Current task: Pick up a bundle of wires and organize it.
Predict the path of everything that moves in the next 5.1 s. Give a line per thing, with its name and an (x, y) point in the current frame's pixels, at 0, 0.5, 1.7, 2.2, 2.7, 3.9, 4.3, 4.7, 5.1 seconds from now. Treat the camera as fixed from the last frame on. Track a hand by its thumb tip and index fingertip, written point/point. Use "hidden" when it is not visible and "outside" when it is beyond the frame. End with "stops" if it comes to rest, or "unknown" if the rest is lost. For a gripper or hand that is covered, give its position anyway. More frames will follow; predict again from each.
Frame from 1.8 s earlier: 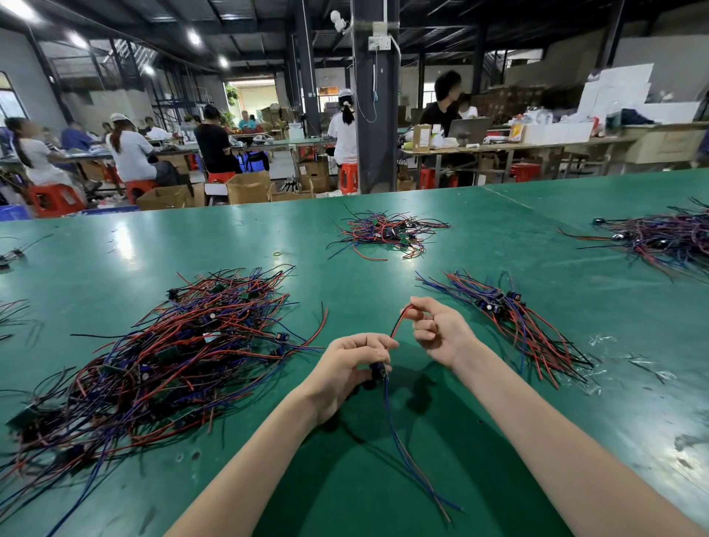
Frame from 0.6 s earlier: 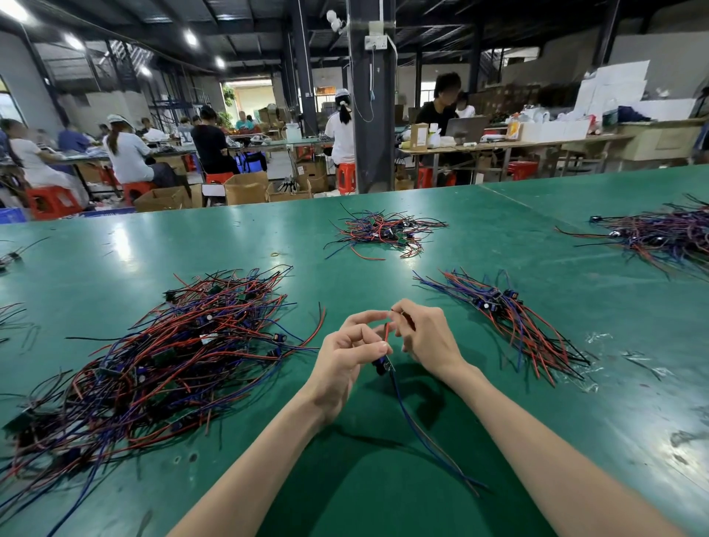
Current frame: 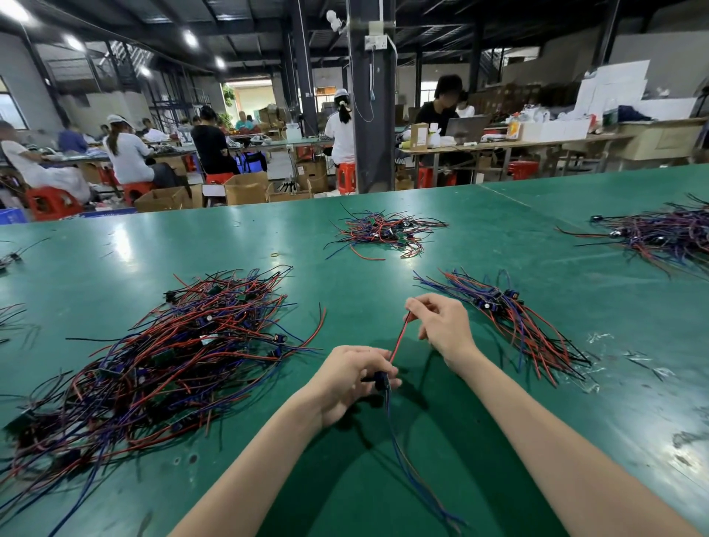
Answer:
small circuit module with red, black and blue wires: (383, 381) (394, 394) (400, 400) (400, 401) (401, 401) (353, 348) (345, 344) (355, 332) (352, 329)
left hand: (390, 373)/(392, 369) (397, 390)/(397, 391) (401, 393)/(400, 398) (405, 396)/(401, 400) (405, 395)/(402, 398) (356, 334)/(355, 343) (345, 330)/(348, 335) (362, 343)/(368, 320) (363, 340)/(361, 319)
right hand: (410, 300)/(407, 312) (400, 291)/(399, 300) (398, 303)/(396, 313) (395, 302)/(394, 312) (393, 305)/(393, 313) (395, 308)/(382, 323) (350, 359)/(354, 360) (356, 351)/(356, 349) (360, 350)/(360, 354)

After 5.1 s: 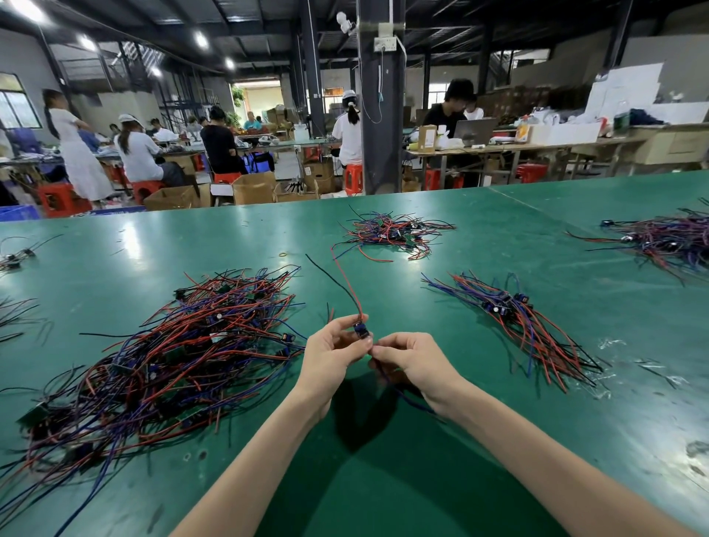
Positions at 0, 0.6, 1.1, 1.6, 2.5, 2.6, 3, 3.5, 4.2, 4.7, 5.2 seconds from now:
small circuit module with red, black and blue wires: (361, 330) (363, 330) (354, 324) (357, 320) (332, 309) (327, 307) (314, 305) (302, 305) (300, 311) (292, 312) (293, 310)
left hand: (372, 341)/(370, 320) (374, 342)/(370, 326) (367, 335)/(362, 321) (369, 330)/(364, 316) (345, 317)/(339, 307) (340, 315)/(334, 306) (327, 310)/(320, 301) (315, 308)/(306, 298) (313, 316)/(304, 308) (307, 314)/(297, 306) (308, 312)/(300, 305)
right hand: (368, 351)/(369, 355) (368, 353)/(368, 361) (368, 354)/(369, 360) (371, 351)/(370, 359) (381, 357)/(377, 368) (381, 356)/(377, 367) (382, 354)/(378, 364) (384, 354)/(370, 365) (388, 361)/(362, 354) (376, 366)/(368, 355) (381, 373)/(378, 357)

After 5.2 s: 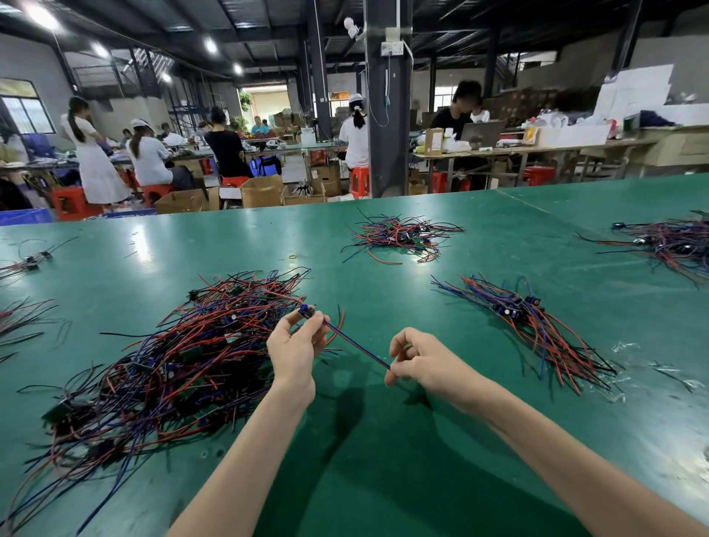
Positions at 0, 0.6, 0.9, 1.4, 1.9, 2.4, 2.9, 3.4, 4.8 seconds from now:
small circuit module with red, black and blue wires: (307, 311) (308, 311) (311, 312) (323, 316) (332, 320) (320, 308) (317, 308) (342, 323) (520, 310)
left hand: (321, 314)/(313, 307) (322, 315)/(313, 308) (324, 316)/(315, 309) (333, 322)/(325, 313) (341, 325)/(336, 316) (330, 310)/(325, 306) (327, 308)/(322, 304) (354, 329)/(350, 325) (382, 347)/(389, 345)
right hand: (393, 374)/(391, 358) (415, 373)/(388, 379) (420, 372)/(395, 375) (418, 378)/(397, 381) (414, 378)/(395, 379) (413, 382)/(410, 365) (424, 366)/(426, 353) (400, 381)/(382, 369) (522, 321)/(524, 314)

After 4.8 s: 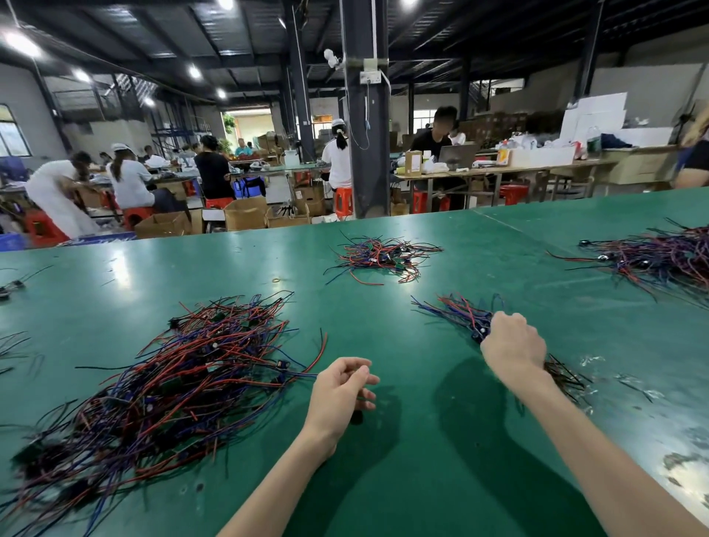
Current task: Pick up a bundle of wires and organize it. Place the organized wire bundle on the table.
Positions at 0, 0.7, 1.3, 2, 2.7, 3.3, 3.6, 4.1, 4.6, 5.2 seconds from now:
small circuit module with red and black wires: hidden hidden (290, 342) (375, 372) (411, 349) hidden hidden hidden hidden hidden
small circuit module with red, black and blue wires: (281, 376) (281, 376) (281, 376) (281, 376) (281, 376) (279, 379) (279, 381) (317, 349) (370, 365) (382, 370)
left hand: (362, 371)/(369, 368) (272, 355)/(282, 350) (282, 341)/(288, 337) (367, 380)/(377, 340) (341, 367)/(336, 339) (320, 378)/(327, 351) (278, 382)/(280, 365) (314, 355)/(318, 342) (366, 378)/(368, 372) (379, 399)/(375, 380)
right hand: (495, 339)/(497, 333) (424, 365)/(416, 365) (424, 365)/(416, 367) (376, 369)/(371, 368) (420, 357)/(421, 330) (391, 364)/(392, 340) (392, 361)/(390, 350) (381, 373)/(375, 362) (370, 363)/(374, 364) (375, 363)/(374, 363)

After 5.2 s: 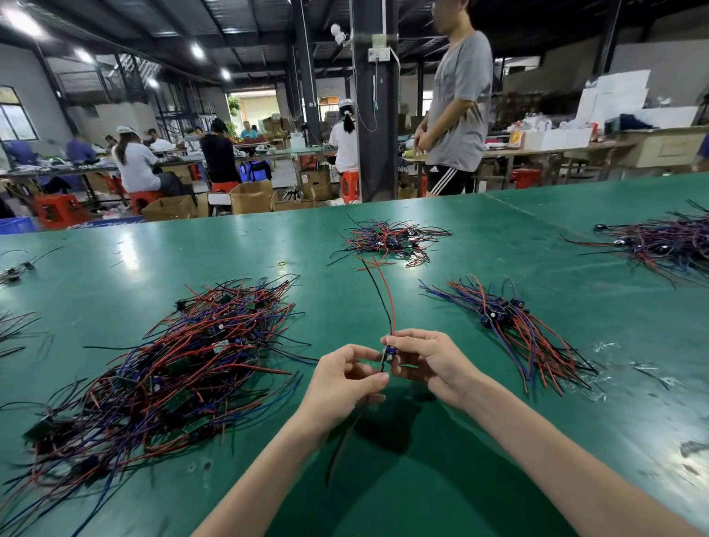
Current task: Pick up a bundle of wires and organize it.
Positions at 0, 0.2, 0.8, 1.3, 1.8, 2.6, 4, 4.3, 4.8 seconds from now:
small circuit module with red, black and blue wires: (390, 352) (391, 352) (378, 364) (379, 378) (380, 379) (381, 386) (374, 397) (376, 395) (382, 387)
left hand: (387, 381)/(382, 362) (390, 384)/(385, 361) (379, 358)/(394, 370) (382, 370)/(374, 374) (385, 366)/(384, 371) (384, 376)/(382, 377) (390, 385)/(388, 394) (399, 376)/(390, 389) (401, 362)/(409, 372)
right hand: (383, 345)/(382, 345) (383, 345)/(384, 342) (378, 353)/(384, 352) (375, 358)/(378, 360) (379, 351)/(387, 353) (374, 358)/(380, 352) (410, 323)/(416, 331) (417, 323)/(424, 328) (416, 322)/(425, 327)

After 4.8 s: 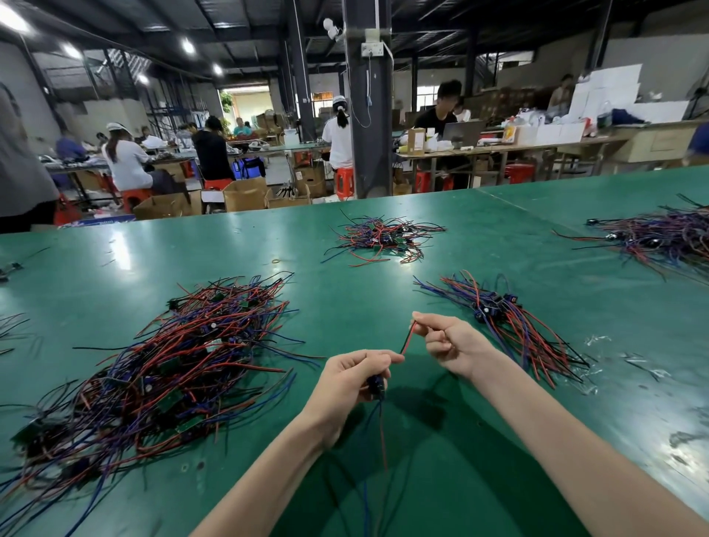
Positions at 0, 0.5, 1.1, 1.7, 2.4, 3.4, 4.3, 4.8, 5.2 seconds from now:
small circuit module with red, black and blue wires: (377, 384) (381, 388) (384, 399) (383, 402) (388, 404) (347, 362) (350, 344) stops
left hand: (396, 359)/(404, 368) (395, 363)/(401, 378) (399, 376)/(400, 395) (405, 382)/(401, 401) (405, 387)/(403, 405) (348, 335)/(355, 354) (362, 350)/(363, 333) stops
right hand: (411, 318)/(420, 323) (412, 316)/(418, 325) (408, 319)/(416, 325) (418, 303)/(422, 317) (414, 312)/(417, 324) (352, 374)/(358, 384) (359, 365)/(350, 377) (359, 361)/(357, 378) (360, 364)/(356, 381)

